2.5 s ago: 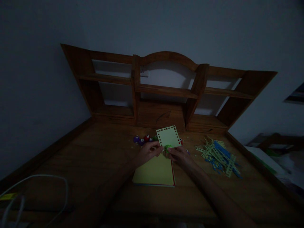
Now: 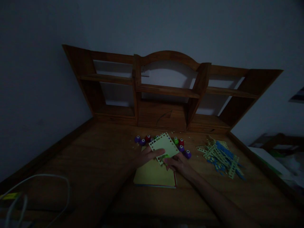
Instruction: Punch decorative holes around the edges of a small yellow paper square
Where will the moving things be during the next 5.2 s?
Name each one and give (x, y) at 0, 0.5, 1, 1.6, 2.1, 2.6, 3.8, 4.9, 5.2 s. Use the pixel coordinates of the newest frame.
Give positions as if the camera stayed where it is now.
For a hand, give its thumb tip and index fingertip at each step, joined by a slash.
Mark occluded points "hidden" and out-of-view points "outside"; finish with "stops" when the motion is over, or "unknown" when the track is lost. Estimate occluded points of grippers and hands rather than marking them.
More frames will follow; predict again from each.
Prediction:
small yellow paper square with punched edges: (164, 148) (159, 141) (157, 140) (155, 137) (152, 136) stops
green craft punch: (167, 158) (166, 156) (177, 148) (181, 143) (188, 140) (174, 145) hidden hidden hidden
left hand: (163, 151)/(165, 147) (162, 145)/(163, 141) (159, 142)/(160, 139) (157, 140)/(156, 139) (154, 139)/(154, 138) stops
right hand: (165, 159)/(165, 160) (164, 161)/(164, 161) (178, 144)/(177, 156) (184, 139)/(180, 147) (189, 135)/(189, 137) (174, 145)/(174, 141) (166, 162)/(165, 161) (167, 160)/(166, 161) (168, 157)/(166, 157)

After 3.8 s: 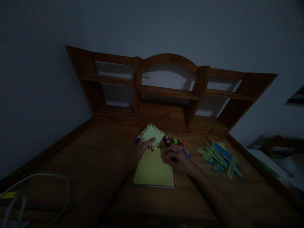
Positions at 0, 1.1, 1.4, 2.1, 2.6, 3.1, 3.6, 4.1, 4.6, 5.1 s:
small yellow paper square with punched edges: (152, 136) (152, 136) (152, 136) (149, 133) (149, 134) (150, 135) (150, 135) (140, 128) (153, 132) (156, 133)
left hand: (154, 138)/(154, 138) (154, 139)/(154, 139) (154, 139)/(153, 139) (152, 136)/(152, 135) (152, 136)/(152, 137) (154, 138)/(152, 138) (154, 137)/(153, 137) (146, 132)/(145, 137) (151, 133)/(156, 145) (156, 138)/(157, 150)
right hand: (165, 163)/(164, 161) (166, 161)/(165, 161) (167, 157)/(166, 158) (169, 138)/(166, 137) (171, 136)/(169, 135) (174, 148)/(173, 146) (179, 141)/(178, 140) (175, 139)/(173, 138) (171, 143)/(168, 138) (173, 143)/(169, 139)

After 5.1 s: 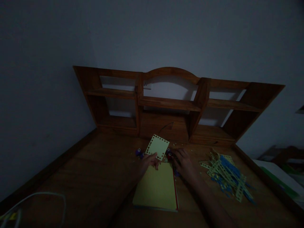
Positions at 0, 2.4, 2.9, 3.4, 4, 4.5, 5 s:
small yellow paper square with punched edges: (157, 148) (126, 183) (133, 182) (142, 183) stops
purple craft punch: hidden (144, 155) (145, 152) (160, 161) (170, 164) (168, 166) (168, 167)
left hand: (157, 153)/(158, 166) (130, 209)/(131, 201) (135, 200)/(138, 196) (142, 203)/(142, 196) (143, 205)/(142, 205) (144, 205)/(143, 200) (144, 205)/(142, 201)
right hand: (175, 158)/(170, 152) (145, 159)/(143, 152) (145, 154)/(146, 149) (160, 164)/(160, 154) (169, 166)/(169, 156) (166, 168)/(167, 158) (164, 171)/(166, 162)

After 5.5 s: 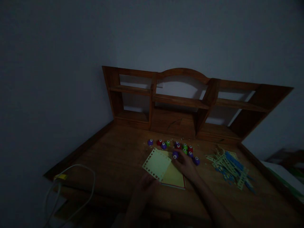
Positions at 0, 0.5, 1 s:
small yellow paper square with punched edges: (157, 164) (154, 161) (179, 136)
purple craft punch: (175, 155) (178, 160) (193, 161)
left hand: (159, 181)/(158, 177) (154, 172)/(155, 176) (176, 139)/(175, 147)
right hand: (175, 159)/(174, 152) (175, 165)/(176, 157) (196, 157)/(190, 162)

